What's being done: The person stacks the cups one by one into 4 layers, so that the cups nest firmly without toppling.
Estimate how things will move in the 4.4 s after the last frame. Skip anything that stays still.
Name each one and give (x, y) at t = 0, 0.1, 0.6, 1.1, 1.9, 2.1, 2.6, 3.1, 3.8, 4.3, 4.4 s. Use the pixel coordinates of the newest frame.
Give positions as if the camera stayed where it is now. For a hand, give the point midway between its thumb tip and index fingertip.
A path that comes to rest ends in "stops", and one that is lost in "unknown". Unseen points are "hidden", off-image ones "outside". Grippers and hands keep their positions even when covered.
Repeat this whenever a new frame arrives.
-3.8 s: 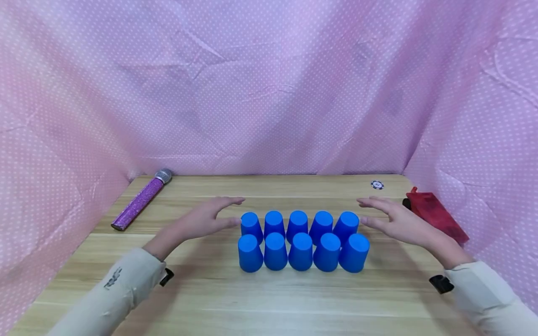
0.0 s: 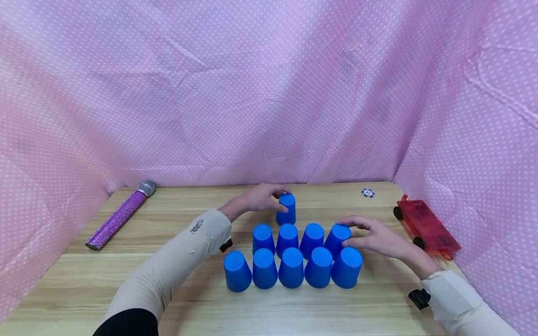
blue plastic cup: (337, 238) (337, 238) (337, 238) (337, 238) (337, 238) (337, 238) (337, 238) (338, 228) (315, 202) (310, 207) (309, 208)
left hand: (288, 203) (288, 204) (288, 201) (266, 204) (261, 233) stops
right hand: (340, 235) (340, 235) (339, 235) (339, 235) (339, 236) (339, 235) (339, 233) (340, 219) (316, 192) (310, 198) (310, 198)

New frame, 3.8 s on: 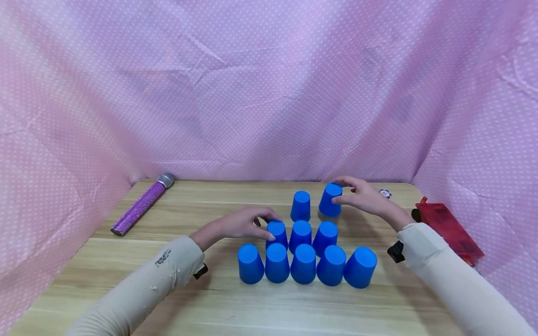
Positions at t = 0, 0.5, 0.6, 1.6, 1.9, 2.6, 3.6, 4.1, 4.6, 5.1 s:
blue plastic cup: (330, 201) (325, 205) (323, 206) stops
blue plastic cup: (277, 233) (277, 233) (277, 233) (277, 233) (277, 233) (277, 233) (277, 233) (278, 233) (278, 228) (276, 220)
right hand: (332, 191) (325, 196) (324, 196) (320, 199) (321, 199) (336, 216) (327, 233) (327, 233) unknown

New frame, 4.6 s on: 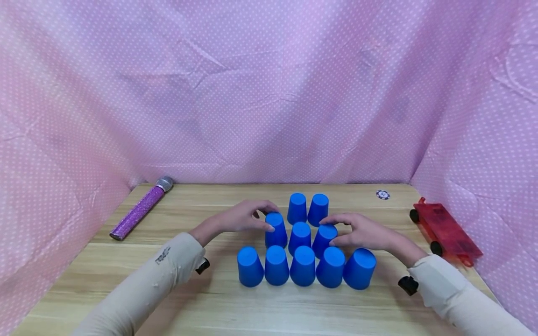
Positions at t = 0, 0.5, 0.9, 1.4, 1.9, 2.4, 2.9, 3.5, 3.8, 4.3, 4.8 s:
blue plastic cup: (276, 230) (274, 221) (275, 215) (277, 212) (278, 212) (278, 211) (276, 204) stops
left hand: (275, 221) (274, 211) (274, 205) (276, 203) (276, 203) (276, 202) (274, 196) (289, 219) (297, 230) (303, 232) (302, 234)

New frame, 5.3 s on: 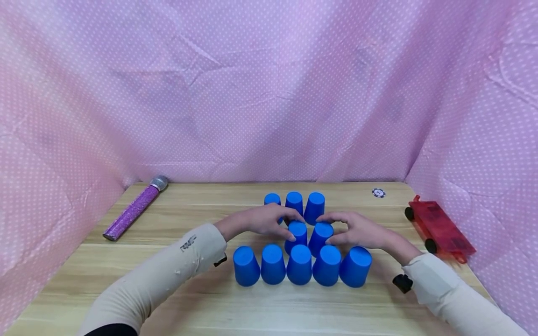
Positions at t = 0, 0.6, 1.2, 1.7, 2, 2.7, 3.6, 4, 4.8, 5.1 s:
blue plastic cup: (321, 237) (330, 231) (341, 217) (339, 213) stops
right hand: (322, 231) (332, 221) (342, 207) (340, 203) (339, 203) (338, 202) (343, 197) (358, 209) (357, 259) (358, 260)

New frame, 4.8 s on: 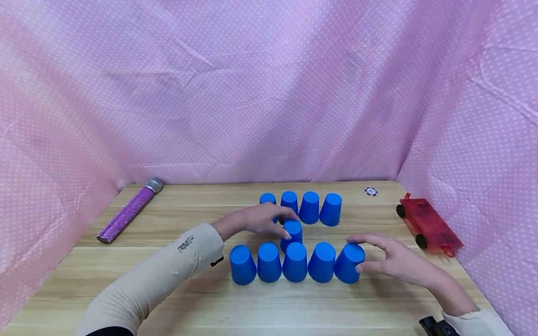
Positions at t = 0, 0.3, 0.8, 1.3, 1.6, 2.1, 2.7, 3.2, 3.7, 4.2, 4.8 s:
blue plastic cup: (292, 233) (292, 234) (291, 225) (283, 194) (279, 189) stops
left hand: (294, 231) (294, 231) (291, 216) (280, 185) (277, 179) (276, 173) (278, 174) (278, 175) (278, 176) (273, 173) (259, 199)

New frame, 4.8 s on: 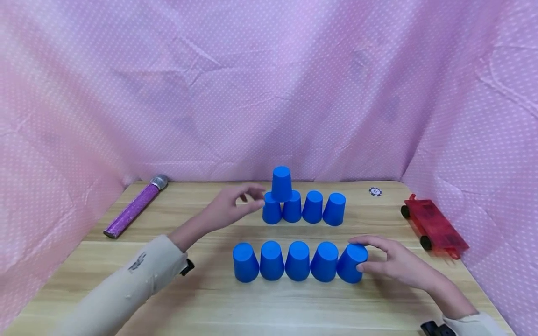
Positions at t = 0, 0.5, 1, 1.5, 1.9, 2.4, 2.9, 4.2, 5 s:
blue plastic cup: (352, 263) (352, 263) (352, 263) (353, 262) (355, 256) (354, 221) (338, 201) (328, 185) (327, 185)
left hand: (262, 197) (244, 240) (242, 254) stops

